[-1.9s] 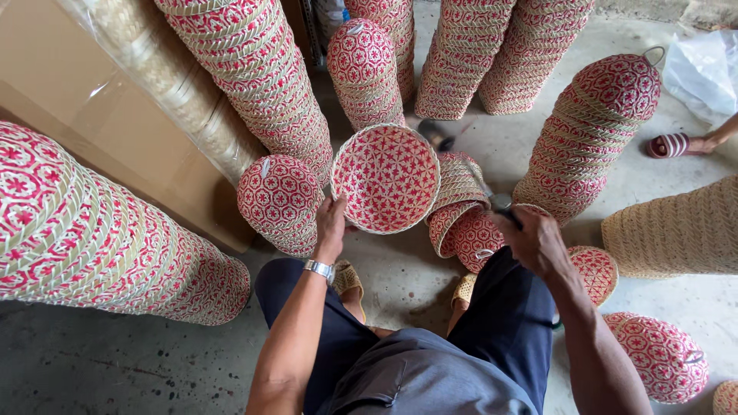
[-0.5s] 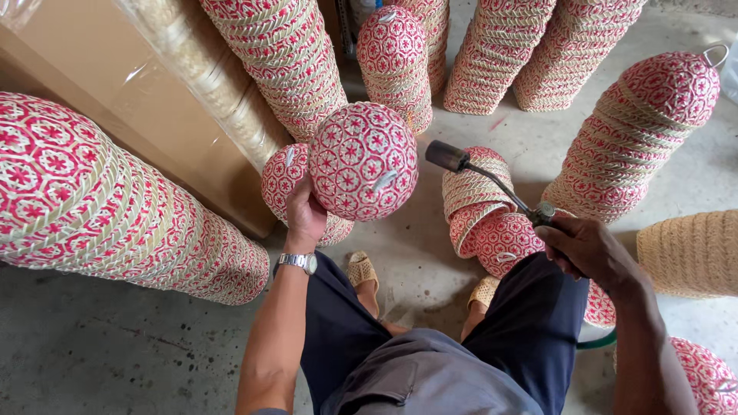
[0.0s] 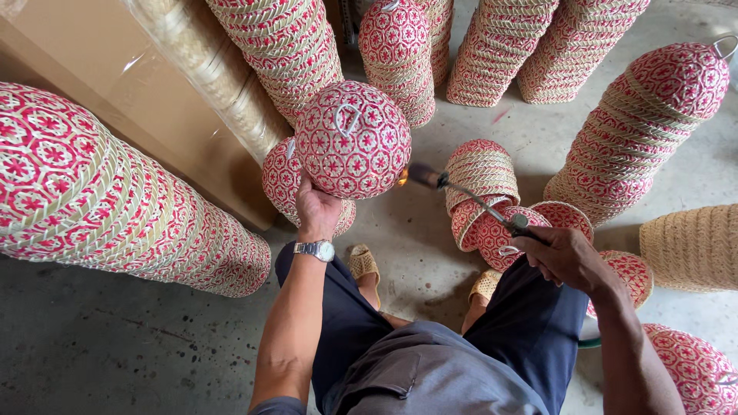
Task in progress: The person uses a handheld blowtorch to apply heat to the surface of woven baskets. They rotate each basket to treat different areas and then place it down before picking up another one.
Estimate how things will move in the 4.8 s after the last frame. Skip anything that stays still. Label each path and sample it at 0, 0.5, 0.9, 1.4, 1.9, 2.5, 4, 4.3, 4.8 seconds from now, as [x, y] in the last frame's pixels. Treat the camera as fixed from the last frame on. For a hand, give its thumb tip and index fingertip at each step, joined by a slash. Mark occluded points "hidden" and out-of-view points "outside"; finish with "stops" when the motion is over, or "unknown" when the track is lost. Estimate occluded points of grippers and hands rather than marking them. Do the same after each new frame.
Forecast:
gas blowtorch with green hose: [484, 205] [476, 224] [497, 196] [492, 185] [487, 198] [472, 195] [512, 185] [520, 186] [472, 185]
red patterned woven dome basket: [353, 139] [342, 127] [351, 147] [366, 166] [354, 160] [370, 165] [365, 153] [363, 157] [378, 158]
left hand: [303, 167]/[316, 154] [287, 153]/[298, 139] [289, 155]/[299, 149] [330, 161]/[332, 179] [316, 171]/[322, 174] [344, 175]/[352, 173] [320, 152]/[326, 145] [301, 159]/[308, 148] [348, 172]/[353, 168]
right hand: [517, 241]/[523, 259] [511, 247]/[523, 266] [531, 234]/[540, 257] [521, 219]/[534, 240] [519, 233]/[529, 251] [505, 230]/[506, 234] [542, 219]/[557, 242] [548, 218]/[559, 244] [512, 224]/[516, 236]

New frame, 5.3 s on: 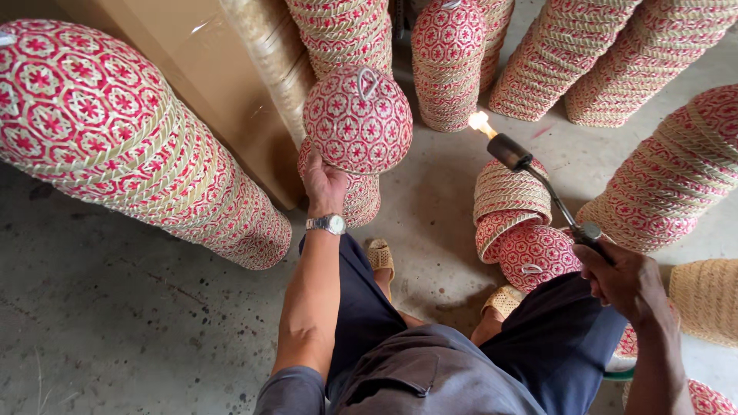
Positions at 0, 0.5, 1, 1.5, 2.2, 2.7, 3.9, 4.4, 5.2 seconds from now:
gas blowtorch with green hose: [560, 205] [579, 195] [618, 158] [612, 153] [620, 153] [587, 155] [472, 219] [460, 219] [541, 219]
red patterned woven dome basket: [357, 120] [329, 150] [320, 157] stops
red patterned woven dome basket: hidden hidden hidden hidden hidden [514, 211] [460, 290] [457, 289] [468, 275]
red patterned woven dome basket: [539, 256] [539, 256] [539, 256] [539, 256] [518, 254] [483, 207] [436, 288] [436, 289] hidden
left hand: [313, 145]/[318, 134] [327, 163]/[292, 152] [420, 199]/[410, 180] [515, 262]/[510, 269] [496, 265]/[496, 265] [428, 220]/[425, 213] [442, 271]/[433, 246] [439, 264]/[429, 238] [413, 246]/[405, 226]
right hand: [577, 248]/[582, 272] [596, 242]/[597, 257] [622, 194]/[635, 194] [605, 184]/[620, 183] [612, 185]/[625, 183] [581, 195]/[591, 196] [452, 266]/[464, 272] [448, 264]/[459, 267] [494, 266]/[500, 269]

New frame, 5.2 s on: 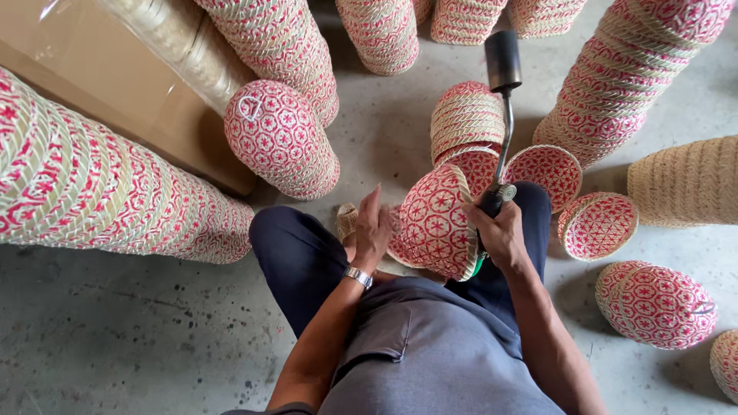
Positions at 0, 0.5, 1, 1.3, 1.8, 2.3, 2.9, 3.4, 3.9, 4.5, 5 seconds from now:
gas blowtorch with green hose: [504, 152] [491, 153] [512, 72] [511, 93] [514, 112] [490, 144] [512, 123] [494, 112] [497, 129] [456, 142] [465, 153]
red patterned woven dome basket: [442, 221] [442, 235] [356, 111] [341, 97] [325, 72] [323, 65] [325, 87] [348, 114] [355, 106] [341, 101] [332, 99]
left hand: [387, 204]/[377, 186] [407, 186]/[415, 191] [301, 126]/[312, 121] [272, 117]/[289, 106] [265, 117]/[280, 95] [262, 108]/[272, 89] [245, 101]/[267, 95] [299, 109]/[306, 125] [305, 120]/[315, 120] [309, 125]/[315, 111] [286, 132]/[301, 117]
right hand: [465, 208]/[472, 210] [486, 198]/[496, 194] [539, 112]/[549, 101] [552, 129]/[564, 120] [552, 153]/[555, 145] [529, 180]/[529, 179] [546, 160]/[552, 177] [530, 150]/[535, 153] [526, 169]/[535, 167] [489, 183]/[498, 178] [499, 189]/[507, 181]

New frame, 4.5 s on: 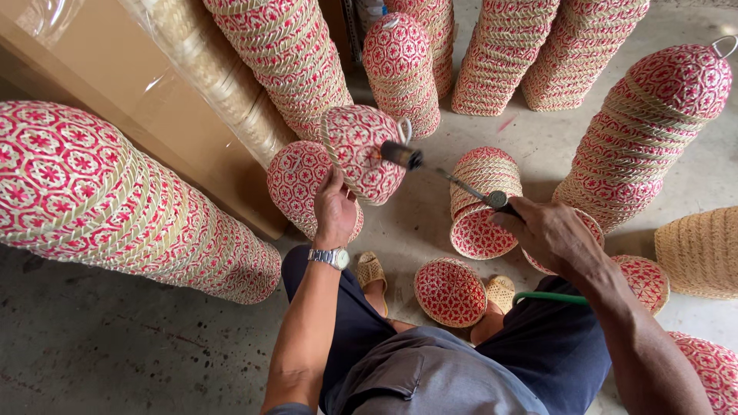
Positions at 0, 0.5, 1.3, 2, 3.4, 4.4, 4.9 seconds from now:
gas blowtorch with green hose: [466, 188] [475, 198] [486, 207] [504, 173] [499, 150] [438, 222] [436, 222]
red patterned woven dome basket: [363, 152] [355, 150] [346, 134] [341, 134] [450, 222] [405, 184] [361, 158]
left hand: [334, 172]/[340, 160] [312, 177]/[326, 165] [290, 158]/[296, 146] [359, 189]/[363, 181] [416, 223]/[395, 194] [376, 226]/[375, 224] [351, 210]/[342, 199]
right hand: [497, 224]/[505, 220] [507, 230]/[514, 224] [524, 236]/[533, 239] [535, 207]/[536, 201] [503, 201]/[513, 198] [469, 250]/[470, 233] [464, 257]/[467, 239]

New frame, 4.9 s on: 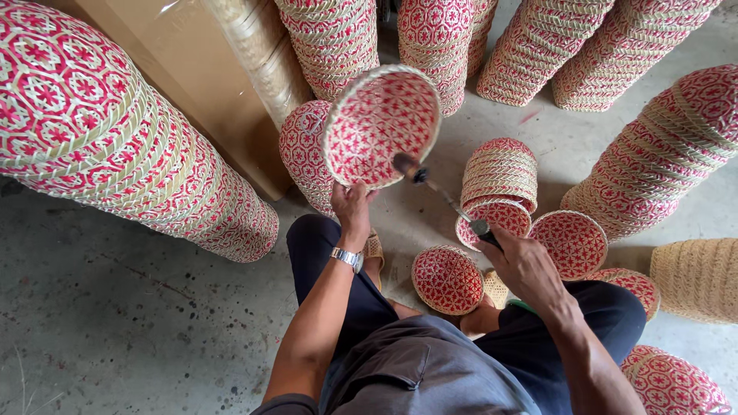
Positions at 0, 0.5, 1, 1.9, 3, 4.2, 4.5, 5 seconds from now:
gas blowtorch with green hose: [454, 206] [434, 192] [481, 197] [500, 207] [517, 203] [523, 144] [514, 182] [481, 178]
red patterned woven dome basket: [382, 127] [392, 136] [366, 125] [390, 121] [398, 136] [416, 160] [376, 140] [335, 105]
left hand: [363, 181]/[355, 168] [376, 190]/[368, 178] [360, 182]/[349, 172] [343, 147]/[348, 154] [350, 143]/[349, 156] [416, 215]/[416, 200] [330, 154]/[342, 144] [291, 135]/[299, 114]
right hand: [479, 246]/[483, 228] [455, 230]/[461, 225] [495, 244]/[499, 231] [518, 254]/[519, 244] [529, 244]/[530, 255] [533, 187]/[526, 207] [541, 213]/[543, 242] [509, 218]/[511, 237]

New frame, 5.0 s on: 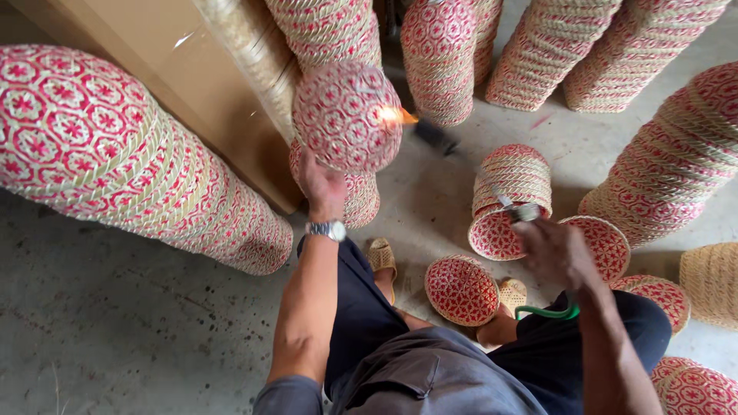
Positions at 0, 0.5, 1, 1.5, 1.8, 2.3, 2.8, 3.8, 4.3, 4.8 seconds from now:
gas blowtorch with green hose: [494, 187] [572, 172] [569, 159] [547, 147] [568, 145] [568, 144] [569, 143] [544, 207] [544, 201] [518, 216]
red patterned woven dome basket: [347, 116] [330, 146] stops
red patterned woven dome basket: [461, 290] [461, 290] [461, 290] [449, 288] [459, 264] [464, 252] [409, 142] [380, 138] [393, 167] [411, 151]
left hand: [305, 146]/[312, 126] [325, 159]/[287, 145] [441, 254]/[433, 255] [453, 255]/[448, 268] [457, 254]/[452, 259] [451, 244]/[450, 253] [356, 154]/[365, 159] [307, 131]/[322, 122] [355, 139]/[349, 159] [366, 155]/[370, 169]
right hand: [522, 228]/[525, 247] [585, 216]/[578, 239] [561, 194]/[567, 205] [545, 182]/[550, 191] [558, 181]/[564, 193] [506, 166]/[511, 181] [543, 205]/[543, 215] [579, 246]/[580, 264] [578, 239]/[576, 239] [557, 249]/[564, 248]

